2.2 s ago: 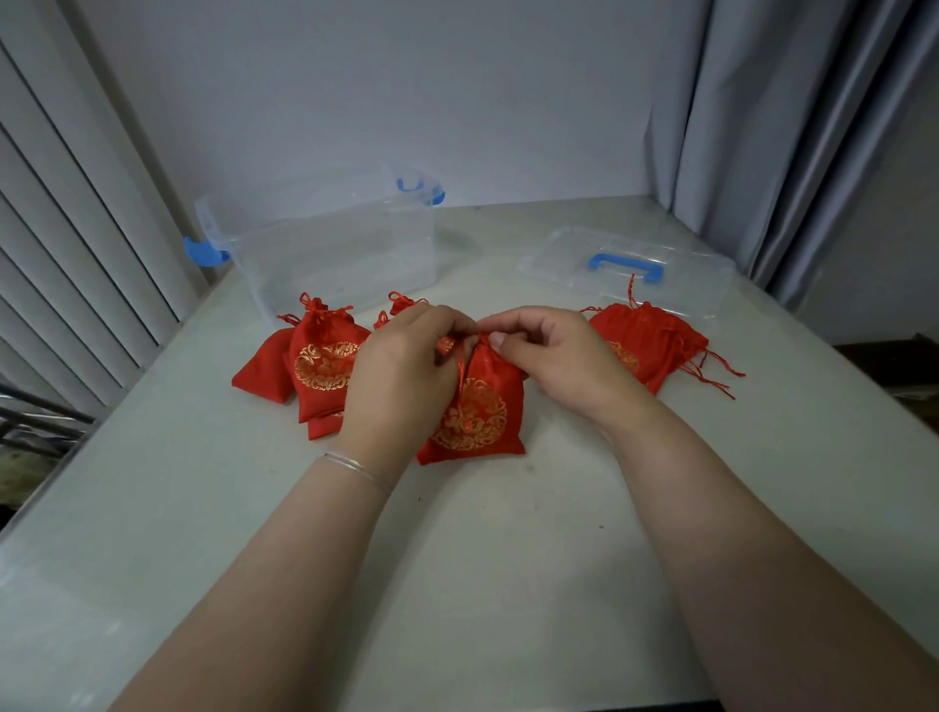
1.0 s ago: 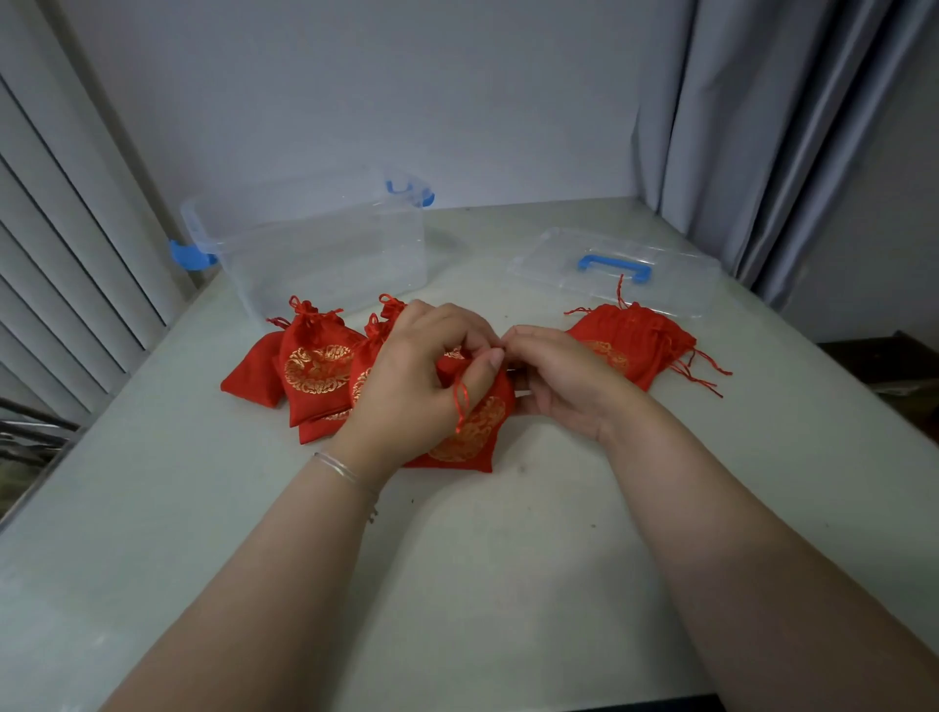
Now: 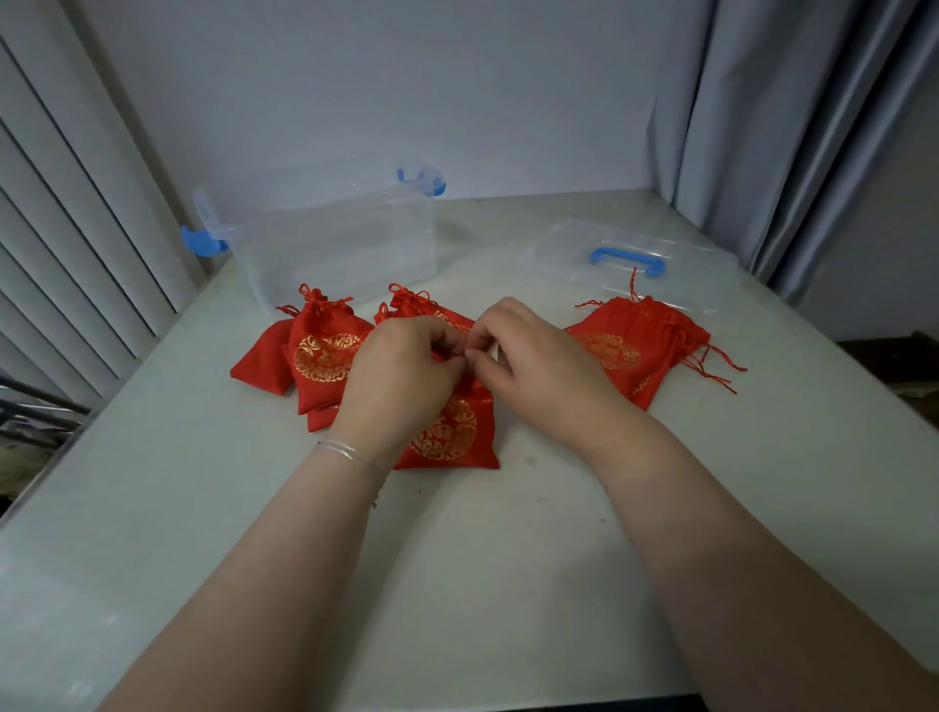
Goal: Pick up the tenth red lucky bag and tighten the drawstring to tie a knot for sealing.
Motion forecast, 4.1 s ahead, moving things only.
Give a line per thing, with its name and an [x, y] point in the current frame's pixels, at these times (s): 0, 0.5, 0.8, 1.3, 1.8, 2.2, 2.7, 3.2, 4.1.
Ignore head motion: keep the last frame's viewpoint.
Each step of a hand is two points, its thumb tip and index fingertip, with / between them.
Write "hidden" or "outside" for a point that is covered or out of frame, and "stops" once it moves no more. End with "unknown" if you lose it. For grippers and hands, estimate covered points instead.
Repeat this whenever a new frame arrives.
red lucky bag with gold emblem: [449, 423] [448, 415] [451, 413] [456, 412] [491, 418] [485, 421] [483, 420] [483, 426] [484, 417]
left hand: [465, 351]/[470, 348] [478, 333]/[482, 331] [471, 337]/[474, 331] [478, 344]/[478, 338] [476, 342]/[486, 324] [469, 356]/[483, 350] [468, 362]/[478, 365] [493, 352]/[501, 340] [481, 337]/[473, 339]
right hand: [473, 346]/[470, 339] [487, 323]/[491, 341] [473, 341]/[481, 359] [489, 342]/[488, 356] [485, 328]/[490, 345] [474, 339]/[481, 346] [472, 341]/[476, 350] [500, 363]/[487, 349] [509, 347]/[511, 346]

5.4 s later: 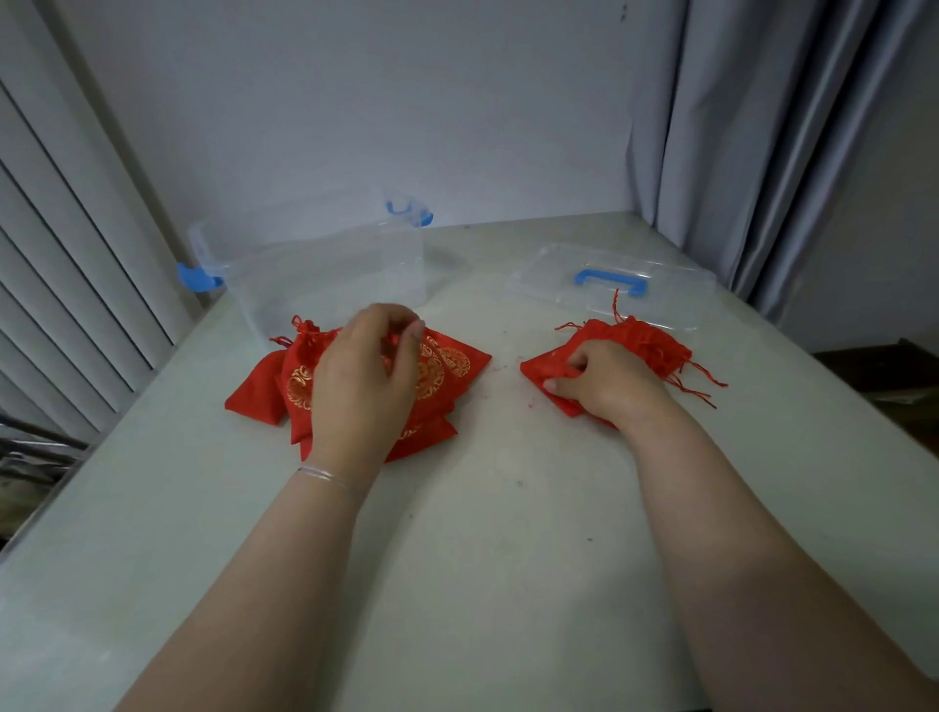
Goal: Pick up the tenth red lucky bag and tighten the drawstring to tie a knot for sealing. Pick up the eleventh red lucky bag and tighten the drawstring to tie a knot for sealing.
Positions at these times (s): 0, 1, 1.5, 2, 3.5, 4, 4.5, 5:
red lucky bag with gold emblem: [421, 374] [381, 359] stops
red lucky bag with gold emblem: [575, 370] [470, 377] [506, 383] [523, 388] [481, 412] [478, 413] [471, 433] [462, 457]
left hand: [412, 321]/[408, 323] [443, 365]/[449, 338] [477, 353]/[491, 345] [486, 354]/[505, 347] [361, 338]/[403, 327] [400, 308]/[441, 317] [486, 361]/[488, 322] [469, 378]/[488, 341]
right hand: [540, 382]/[565, 370] [505, 332]/[529, 365] [527, 332]/[531, 330] [545, 297]/[537, 319] [617, 271]/[586, 305] [468, 338]/[461, 329] [474, 329]/[470, 337] [466, 338]/[450, 356]

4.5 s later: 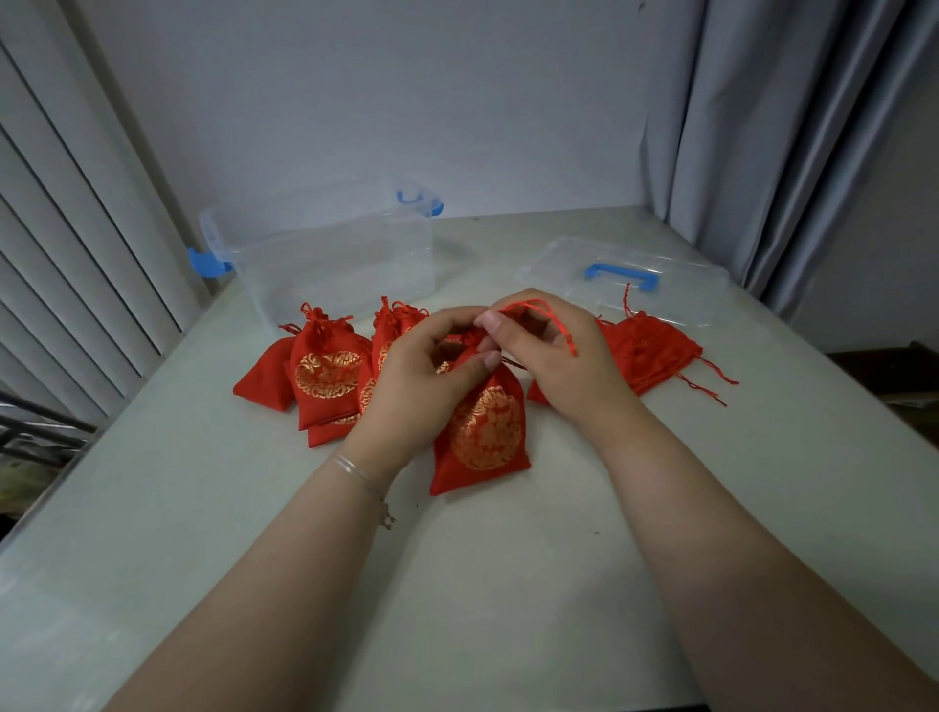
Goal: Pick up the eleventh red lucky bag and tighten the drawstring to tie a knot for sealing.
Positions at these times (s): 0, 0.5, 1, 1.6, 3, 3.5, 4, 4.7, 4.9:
red lucky bag with gold emblem: [483, 423] [472, 446] [480, 454] [478, 431] [477, 437] [486, 420] [496, 417] [467, 446] [465, 445]
left hand: [496, 352]/[500, 312] [479, 369]/[498, 332] [499, 396]/[481, 371] [458, 357]/[467, 342] [490, 355]/[489, 357] [487, 345]/[483, 353] [499, 348]/[478, 354] [470, 334]/[468, 380] [462, 348]/[470, 377]
right hand: [486, 320]/[481, 327] [477, 328]/[461, 346] [516, 312]/[500, 330] [495, 326]/[482, 356] [505, 377]/[497, 369] [514, 353]/[515, 355] [512, 340]/[517, 348] [488, 360]/[485, 365] [490, 352]/[480, 350]

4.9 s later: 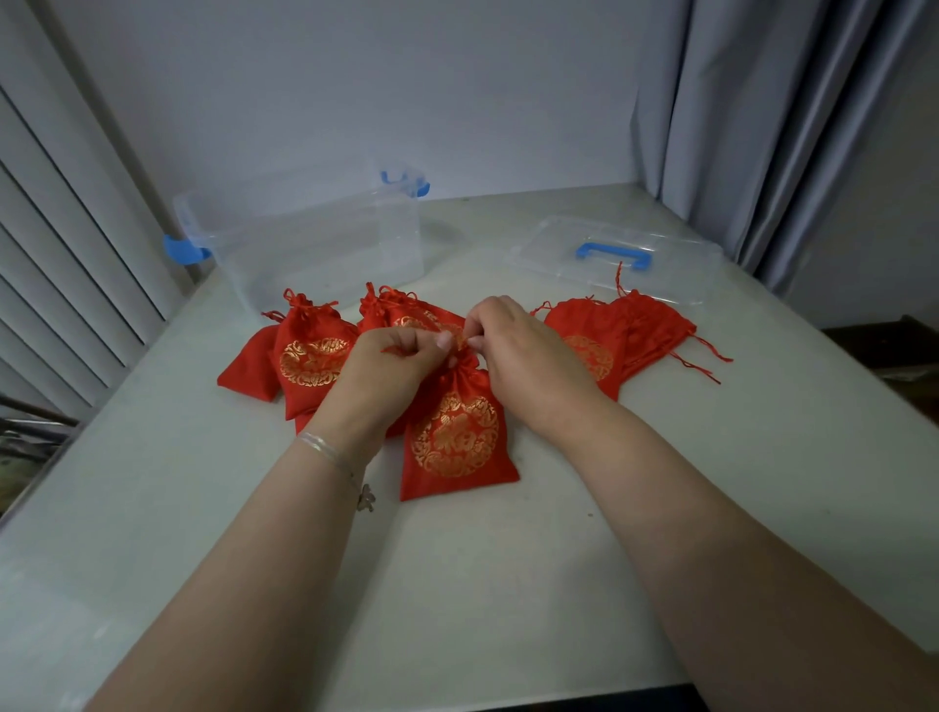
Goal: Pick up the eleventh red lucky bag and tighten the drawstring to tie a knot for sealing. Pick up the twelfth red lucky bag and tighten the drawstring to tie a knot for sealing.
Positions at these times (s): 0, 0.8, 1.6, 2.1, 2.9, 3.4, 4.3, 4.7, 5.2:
red lucky bag with gold emblem: [456, 430] [457, 431] [455, 420] [462, 415] [452, 428] [460, 429] [467, 417] [445, 418] [438, 378]
red lucky bag with gold emblem: [590, 346] [590, 346] [590, 346] [590, 346] [590, 346] [590, 346] [590, 346] [590, 346] [566, 356]
left hand: [451, 331]/[460, 361] [457, 343]/[463, 349] [455, 351]/[451, 341] [461, 344]/[459, 327] [451, 361]/[462, 354] [476, 357]/[481, 350] [433, 359]/[458, 337] [446, 344]/[450, 347] [374, 314]/[368, 292]
right hand: [480, 335]/[469, 333] [473, 344]/[442, 334] [465, 362]/[465, 366] [482, 328]/[463, 322] [469, 352]/[471, 350] [490, 362]/[477, 352] [486, 333]/[484, 335] [484, 348]/[487, 354] [571, 324]/[636, 305]

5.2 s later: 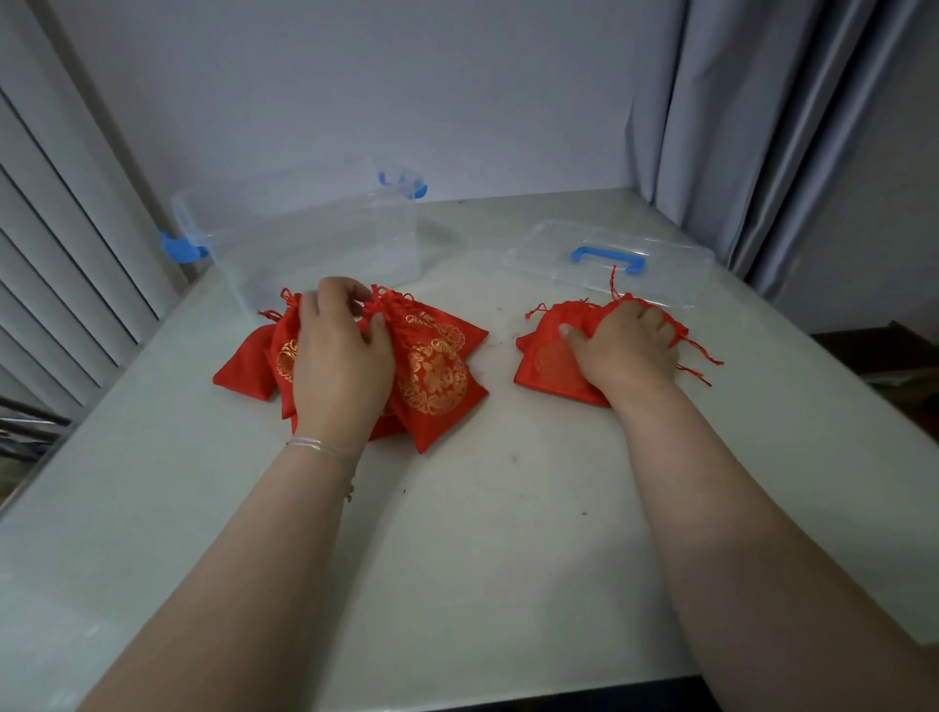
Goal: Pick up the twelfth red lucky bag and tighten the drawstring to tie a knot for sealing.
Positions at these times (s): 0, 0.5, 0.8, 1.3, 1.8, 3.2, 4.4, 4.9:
red lucky bag with gold emblem: [434, 377] [406, 395] stops
red lucky bag with gold emblem: [560, 357] [549, 375] [507, 337] [455, 376] [455, 378] [434, 383] [422, 453] [412, 448]
left hand: [371, 314]/[365, 292] [458, 373]/[460, 358] [449, 334]/[445, 335] [372, 279]/[411, 276] [360, 278]/[415, 282] [331, 257]/[373, 293] [468, 367]/[472, 344] [469, 372]/[470, 346]
right hand: [566, 326]/[630, 308] [576, 328]/[595, 328] [546, 277]/[559, 284] [483, 313]/[492, 300] [509, 295]/[499, 303] [460, 315]/[455, 310] [460, 310]/[438, 330] [491, 294]/[467, 319]

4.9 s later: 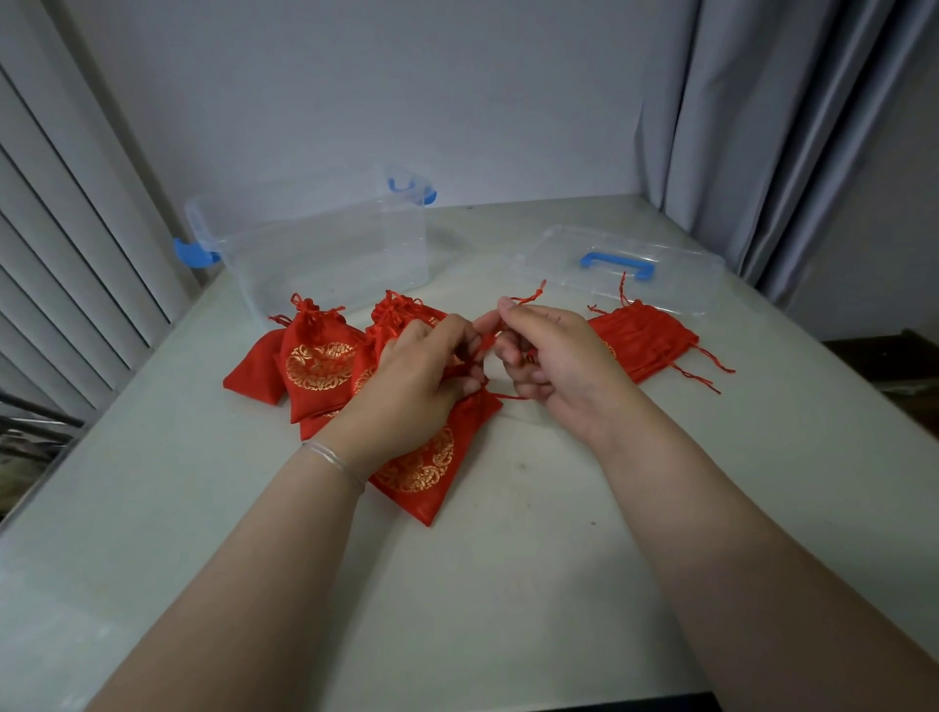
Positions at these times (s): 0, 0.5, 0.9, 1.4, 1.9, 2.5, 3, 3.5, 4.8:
red lucky bag with gold emblem: [423, 457] [442, 460] [503, 415] [498, 417] [452, 418] [450, 427] [460, 421] [486, 427] [446, 463]
left hand: [478, 379]/[479, 353] [483, 373]/[482, 356] [447, 346]/[447, 329] [450, 354]/[446, 336] [465, 351]/[479, 337] [465, 350]/[485, 337] [461, 336]/[477, 327] [473, 330]/[476, 320] [476, 368]/[477, 368]
right hand: [500, 301]/[477, 327] [518, 300]/[507, 312] [490, 304]/[475, 335] [488, 317]/[475, 346] [487, 354]/[475, 343] [490, 355]/[484, 353] [496, 337]/[494, 344] [492, 335]/[490, 342] [475, 355]/[458, 360]

